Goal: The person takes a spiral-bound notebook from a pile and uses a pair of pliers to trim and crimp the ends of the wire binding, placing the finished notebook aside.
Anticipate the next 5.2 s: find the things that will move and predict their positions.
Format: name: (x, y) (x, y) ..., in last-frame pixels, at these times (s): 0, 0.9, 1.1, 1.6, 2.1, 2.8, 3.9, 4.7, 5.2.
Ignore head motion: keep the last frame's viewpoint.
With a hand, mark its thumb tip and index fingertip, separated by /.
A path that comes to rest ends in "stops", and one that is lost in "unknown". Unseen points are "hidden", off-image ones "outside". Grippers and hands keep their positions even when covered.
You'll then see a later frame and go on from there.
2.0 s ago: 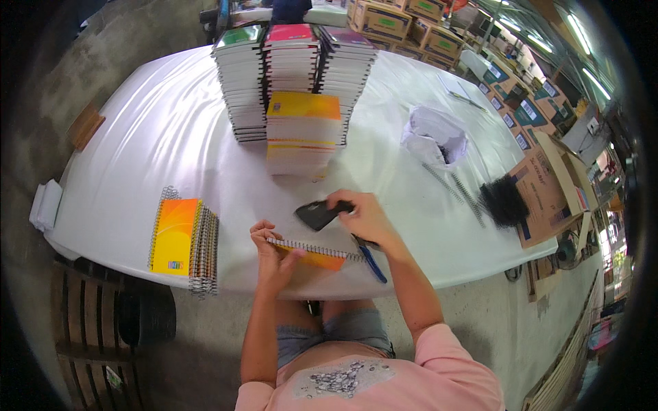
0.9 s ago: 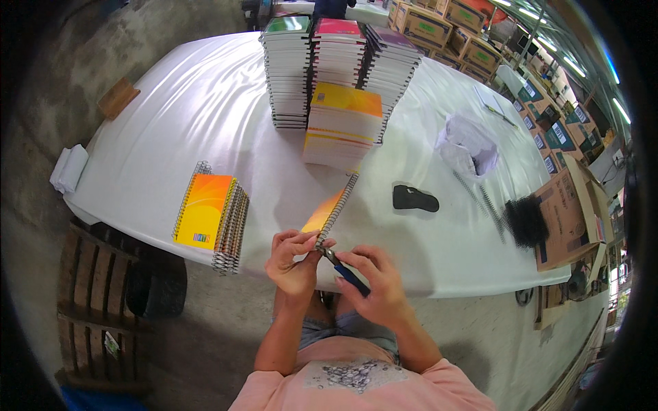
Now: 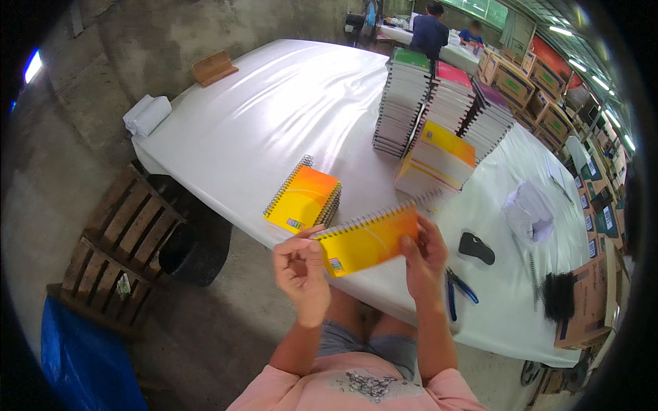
yellow-orange notebook: (368, 241) (310, 206) (304, 201) (306, 199) stops
yellow-orange notebook: (449, 144) (449, 144) (449, 144) (449, 144) (448, 145) (411, 264) (407, 270) (410, 267) (404, 273)
black wire coil: hidden hidden hidden hidden hidden hidden (451, 283) (445, 281) (454, 297)
left hand: (314, 244)/(305, 237) (268, 209)/(273, 198) (266, 207)/(277, 197) (261, 211)/(276, 195) (214, 293)/(196, 266) (406, 266)/(412, 253) (432, 280)/(416, 259) (425, 279)/(414, 254) (413, 285)/(408, 264)
right hand: (401, 239)/(409, 212) (342, 175)/(336, 165) (337, 166)/(324, 171) (338, 168)/(325, 168) (465, 156)/(473, 159) (462, 272)/(472, 256) (441, 286)/(441, 275) (441, 283)/(439, 270) (476, 265)/(478, 252)

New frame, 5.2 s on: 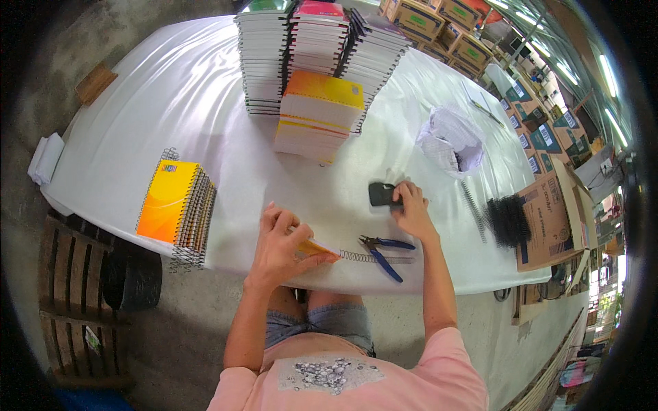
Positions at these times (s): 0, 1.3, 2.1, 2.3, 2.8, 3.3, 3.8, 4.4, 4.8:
yellow-orange notebook: (306, 246) (315, 245) (317, 245) (311, 242) (301, 218) (295, 210) (234, 236) (170, 205) (161, 201)
black rubber pad: (387, 194) (327, 227) (349, 195) (385, 190) (376, 204) stops
blue-handled pliers: (381, 251) (381, 251) (381, 251) (381, 251) (335, 262) (309, 279) (369, 243) stops
black wire coil: (374, 258) (350, 257) (326, 240) (314, 232) (314, 213) (310, 208) (238, 205) (150, 189) (144, 190)
left hand: (322, 256)/(306, 235) (319, 240)/(287, 217) (316, 243)/(280, 214) (298, 234)/(272, 218) (299, 238)/(269, 218) (288, 240)/(269, 232) (177, 256)/(163, 241) (142, 223)/(140, 214) (112, 255)/(115, 236)
right hand: (396, 211)/(394, 197) (342, 241)/(331, 231) (367, 207)/(362, 190) (384, 230)/(392, 206) (329, 275)/(334, 246) (321, 276)/(314, 253) (273, 225)/(280, 181) (182, 169)/(181, 155) (234, 127)/(255, 99)

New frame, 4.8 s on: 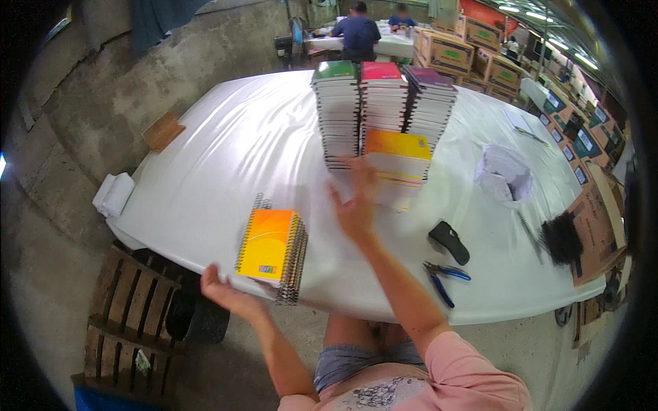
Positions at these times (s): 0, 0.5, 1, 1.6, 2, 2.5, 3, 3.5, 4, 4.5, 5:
yellow-orange notebook: (399, 144) (402, 140) (386, 249) (372, 273) (376, 274) (380, 283) (372, 280) (372, 278) (375, 279) (364, 277) (361, 278)
black rubber pad: (449, 241) (449, 241) (449, 241) (449, 241) (449, 241) (449, 241) (449, 241) (449, 241) (438, 236) (400, 278) (399, 270)
black wire coil: hidden hidden hidden (504, 232) (537, 235) (460, 298) (422, 282) (417, 281) (423, 298) (422, 306) (414, 293)
left hand: (207, 286)/(209, 270) (275, 333)/(244, 303) (373, 252)/(371, 242) (395, 274)/(380, 263) (398, 273)/(383, 264) (402, 283)/(388, 278) (398, 284)/(386, 273) (398, 284)/(379, 275) (394, 289)/(376, 276) (372, 290)/(368, 277) (378, 282)/(358, 270)
right hand: (330, 180)/(346, 157) (427, 144)/(440, 143) (427, 268)/(439, 243) (509, 245)/(509, 242) (526, 249)/(528, 237) (454, 294)/(451, 286) (412, 286)/(411, 276) (412, 283)/(407, 267) (443, 252)/(445, 238) (416, 286)/(405, 279) (412, 279)/(398, 269)

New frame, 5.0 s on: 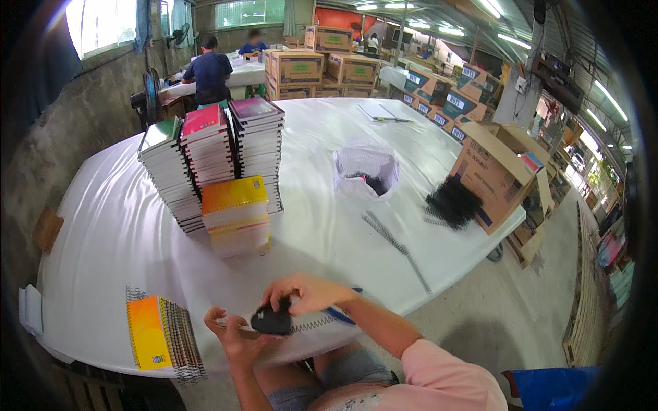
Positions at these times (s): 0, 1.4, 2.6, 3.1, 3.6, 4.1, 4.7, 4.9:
yellow-orange notebook: (250, 332) (267, 321) (238, 313) (234, 308) (224, 329) (142, 289) (146, 335) (146, 334)
black rubber pad: (272, 319) (316, 256) (324, 251) stops
blue-handled pliers: (340, 311) (340, 311) (267, 332) (271, 351) (327, 299) stops
black wire coil: (308, 325) (272, 309) (244, 301) (241, 298) (219, 306) (192, 323) (165, 339) (163, 337)
left hand: (268, 329)/(242, 326) (247, 316)/(238, 308) (243, 322)/(196, 317) (241, 327)/(206, 323) (191, 359)/(168, 347) (127, 375)/(116, 361) (128, 355)/(135, 334) (121, 375)/(120, 349)
right hand: (293, 318)/(274, 315) (330, 265)/(321, 250) (276, 339)/(264, 320) (273, 341)/(261, 337) (291, 306)/(283, 284) (130, 255)/(119, 234) (152, 302)/(145, 288) (171, 298)/(160, 275)

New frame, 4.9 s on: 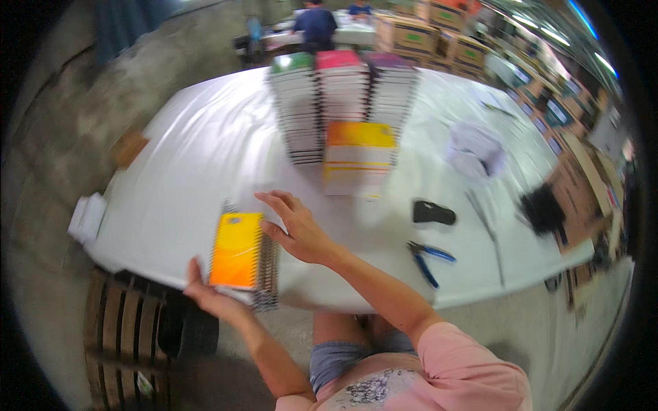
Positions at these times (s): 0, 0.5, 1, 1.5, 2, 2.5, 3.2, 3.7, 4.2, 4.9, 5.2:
yellow-orange notebook: (361, 135) (361, 135) (361, 135) (363, 133) (355, 232) (361, 268) (359, 268) (362, 265) (372, 269) stops
black rubber pad: (433, 214) (433, 214) (433, 214) (433, 214) (433, 214) (433, 214) (433, 214) (433, 214) (425, 215) (386, 253) (394, 253)
black wire coil: hidden (490, 231) (465, 196) (413, 173) (404, 254) (429, 258) (411, 267) (414, 266) (420, 280) (412, 278) (404, 277)
left hand: (183, 289)/(190, 262) (318, 339)/(301, 311) (367, 381)/(424, 340) outside/(391, 403) (345, 243)/(342, 228) (384, 276)/(362, 259) (388, 273)/(368, 258) (389, 272)/(369, 261) (393, 278)/(367, 259) (386, 277)/(363, 258) (382, 273)/(349, 249)
right hand: (274, 220)/(268, 195) (491, 245)/(505, 226) (465, 196)/(464, 181) (383, 130)/(392, 132) (383, 254)/(393, 233) (428, 265)/(427, 250) (401, 274)/(396, 267) (409, 264)/(401, 253) (439, 228)/(436, 218) (409, 261)/(403, 259) (399, 258)/(394, 255)

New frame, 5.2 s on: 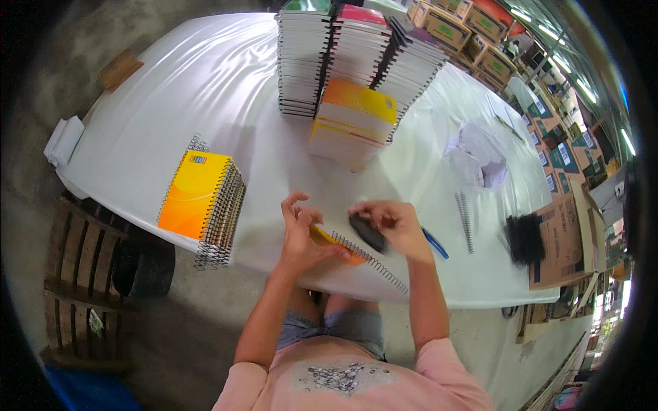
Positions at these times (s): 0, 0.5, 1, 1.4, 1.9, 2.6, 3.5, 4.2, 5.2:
yellow-orange notebook: (334, 246) (317, 230) (338, 236) (327, 223) (326, 212) (295, 232) (192, 193) stops
yellow-orange notebook: (360, 100) (360, 100) (360, 100) (360, 100) (360, 100) (360, 100) (367, 98) (321, 199) (319, 246)
black rubber pad: (367, 232) (347, 243) (376, 191) (382, 195) stops
blue-handled pliers: (433, 241) (433, 241) (433, 241) (421, 249) (351, 277) (403, 248) stops
black wire coil: (371, 261) (369, 258) (347, 229) (339, 218) (339, 210) (305, 203) (171, 180) stops
left hand: (349, 250)/(319, 215) (346, 248)/(306, 209) (331, 231)/(302, 209) (328, 232)/(291, 200) (323, 236)/(285, 209) (225, 255)/(213, 231) (134, 252)/(126, 239) (298, 199)/(295, 185) (350, 251)/(333, 238)
right hand: (371, 239)/(367, 234) (350, 229)/(353, 223) (396, 207)/(396, 191) (399, 263)/(414, 239) (336, 281)/(336, 252) (351, 242)/(358, 212) (376, 106)/(398, 97) (368, 227)/(383, 211) (367, 251)/(364, 239)

